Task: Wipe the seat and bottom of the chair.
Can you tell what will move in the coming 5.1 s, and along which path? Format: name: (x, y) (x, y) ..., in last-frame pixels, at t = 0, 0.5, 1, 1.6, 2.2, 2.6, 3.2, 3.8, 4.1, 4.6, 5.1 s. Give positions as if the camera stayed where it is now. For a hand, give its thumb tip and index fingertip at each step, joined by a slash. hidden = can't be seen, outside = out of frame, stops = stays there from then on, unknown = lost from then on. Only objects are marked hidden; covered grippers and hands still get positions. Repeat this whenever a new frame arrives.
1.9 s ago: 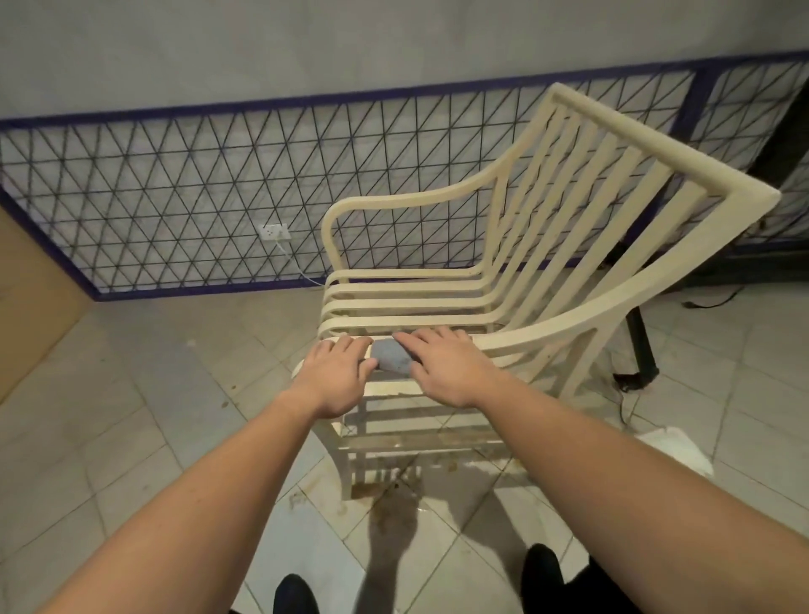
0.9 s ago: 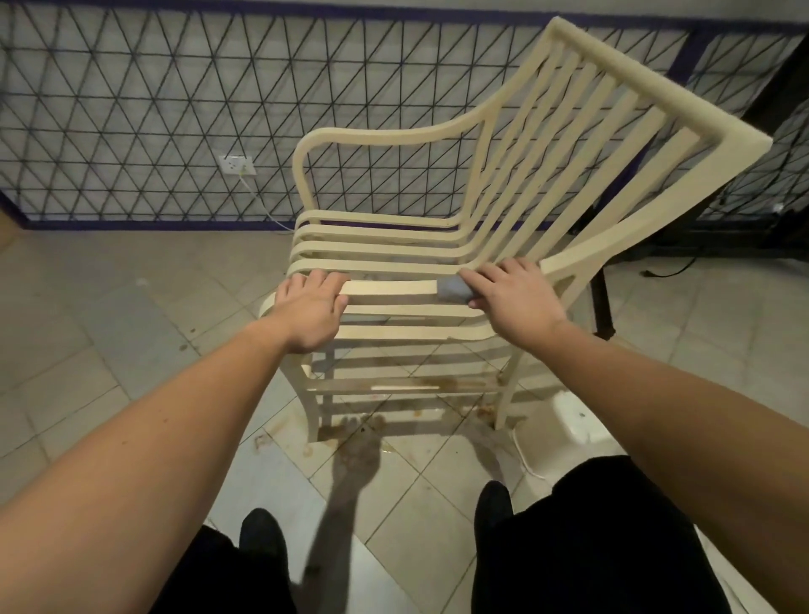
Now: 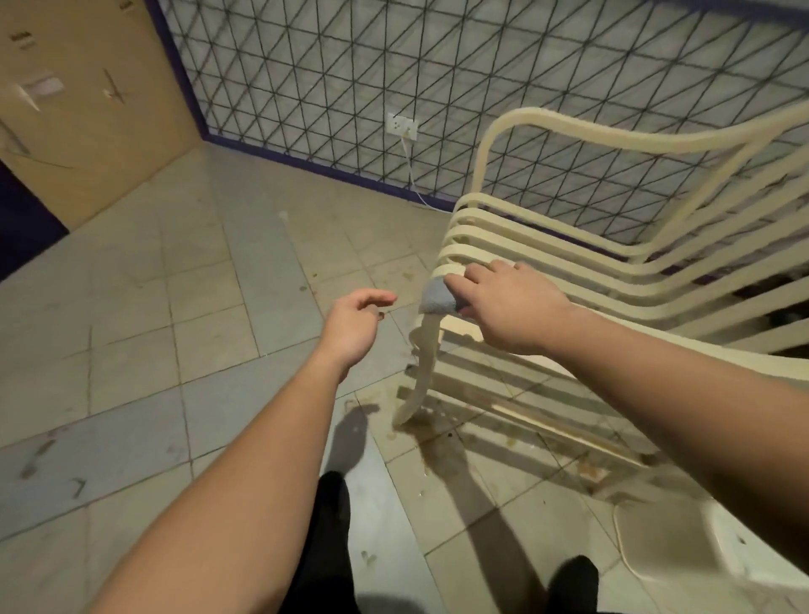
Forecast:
gray cleaning cloth: (439, 296) (417, 349) (458, 392) (468, 411) (442, 403) (436, 376) (437, 361) (461, 395) (453, 373) (512, 386) (450, 436)
left hand: (370, 310)/(396, 299) (375, 295)/(398, 291) (418, 281)/(440, 280) (443, 331)/(451, 311) (439, 341)/(443, 331) (435, 342)/(440, 334) (424, 341)/(446, 326) (427, 330)/(452, 316) (435, 330)/(449, 315) stops
right hand: (461, 304)/(452, 285) (418, 370)/(422, 359) (467, 383)/(462, 356) (481, 418)/(473, 392) (464, 418)/(449, 386) (443, 388)/(427, 384) (435, 381)/(439, 346) (480, 415)/(465, 385) (466, 397)/(452, 367) (527, 415)/(519, 384) (471, 445)/(453, 403)

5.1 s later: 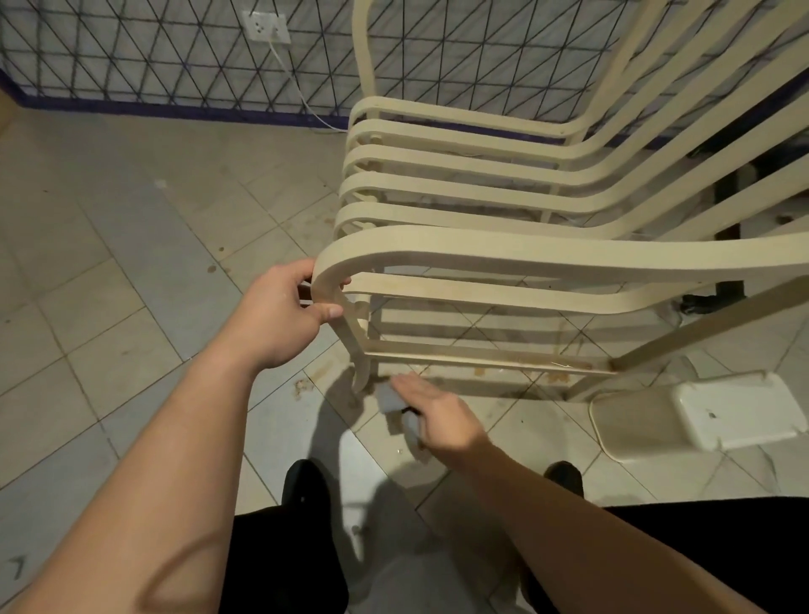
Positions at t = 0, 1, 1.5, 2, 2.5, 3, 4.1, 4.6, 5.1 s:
gray cleaning cloth: (399, 408) (410, 352) (507, 401) (520, 364) (528, 359) (526, 360) (541, 364) (584, 337) (553, 357)
left hand: (338, 307)/(347, 286) (343, 304)/(349, 278) (444, 393)/(443, 354) (442, 403)/(448, 340) (429, 402)/(447, 341) (428, 400)/(448, 340) (424, 395)/(448, 339) stops
right hand: (426, 410)/(395, 371) (419, 369)/(397, 343) (518, 378)/(509, 363) (519, 375)/(503, 328) (542, 379)/(529, 328) (542, 390)/(530, 340) (534, 388)/(526, 354) (597, 368)/(578, 327) (554, 378)/(534, 351)

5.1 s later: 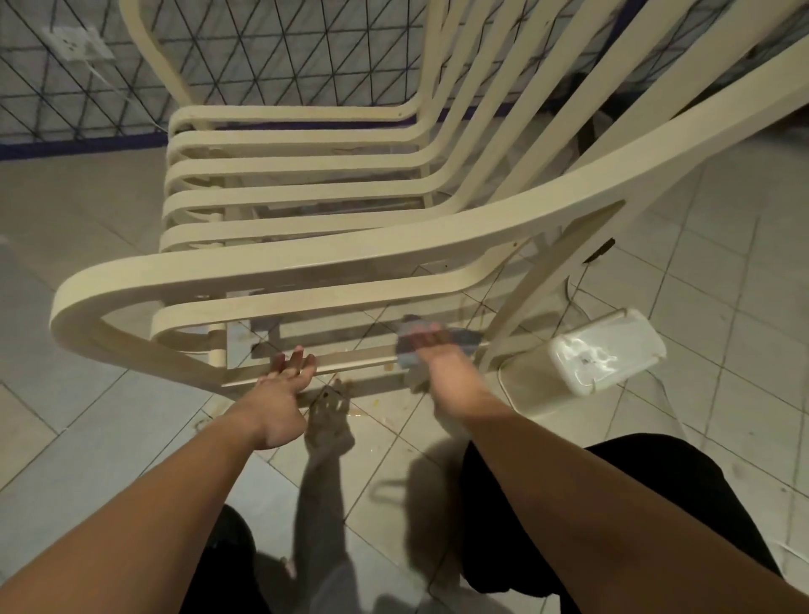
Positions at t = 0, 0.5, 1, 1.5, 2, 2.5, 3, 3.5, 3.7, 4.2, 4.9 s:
gray cleaning cloth: (427, 342) (427, 349) (402, 356) (443, 357) (456, 351) (422, 341) (296, 364) (230, 387) (231, 397) (179, 387) (69, 284)
left hand: (292, 412)/(312, 352) (291, 415)/(312, 352) (289, 415)/(312, 353) (290, 416)/(314, 352) (291, 418)/(313, 352) (290, 407)/(311, 354) (260, 508)/(263, 502) (224, 402)/(256, 398) (200, 413)/(196, 415) (161, 401)/(167, 393) (13, 280)/(61, 261)
right hand: (430, 363)/(410, 340) (443, 381)/(437, 329) (420, 389)/(401, 349) (444, 363)/(446, 352) (464, 347)/(462, 345) (415, 370)/(418, 333) (311, 378)/(291, 359) (241, 393)/(240, 400) (252, 389)/(245, 402) (200, 395)/(209, 405) (60, 284)/(76, 236)

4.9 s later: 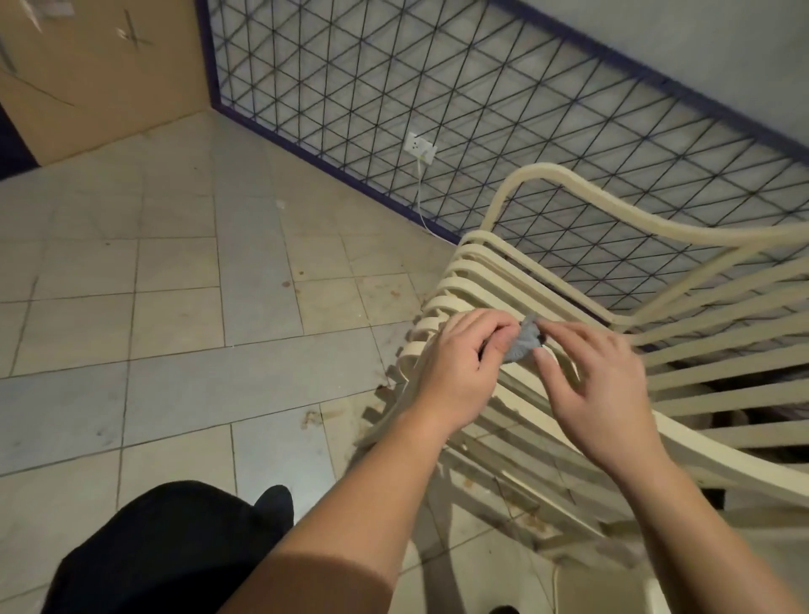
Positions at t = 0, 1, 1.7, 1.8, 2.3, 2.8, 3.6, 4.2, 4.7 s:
gray cleaning cloth: (521, 339) (392, 396) (379, 405) (378, 412) (406, 402) (496, 496) (800, 554) outside outside
left hand: (507, 323)/(517, 324) (387, 405)/(398, 407) (380, 425)/(386, 432) (383, 422)/(388, 429) (417, 400)/(427, 401) (484, 495)/(496, 498) (700, 443)/(689, 449) (683, 427)/(687, 428) (682, 433)/(685, 433)
right hand: (541, 345)/(540, 321) (479, 342)/(474, 318) (481, 339)/(472, 315) (481, 340)/(472, 316) (481, 339)/(476, 319) (510, 524)/(512, 472) outside outside outside

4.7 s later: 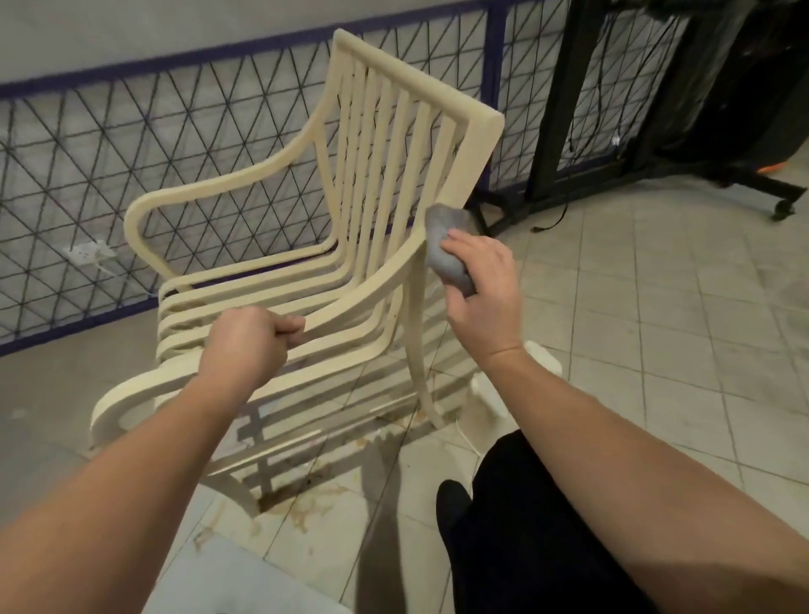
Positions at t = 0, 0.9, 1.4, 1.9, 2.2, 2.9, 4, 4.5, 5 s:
gray cleaning cloth: (446, 246) (410, 401) (304, 444) (327, 417) (369, 410) (215, 472) (243, 429) (254, 413) (293, 401)
left hand: (291, 330)/(299, 325) (204, 355)/(219, 349) (194, 357)/(212, 353) (181, 375)/(188, 354) (102, 408)/(108, 389) (108, 413)/(107, 394) (221, 424)/(234, 418) (212, 395)/(210, 377) (264, 399)/(235, 340)
right hand: (450, 274)/(447, 244) (413, 405)/(420, 403) (298, 455)/(303, 452) (331, 417)/(333, 402) (379, 404)/(383, 397) (223, 485)/(219, 484) (273, 442)/(233, 382) (249, 395)/(265, 375) (317, 375)/(310, 348)

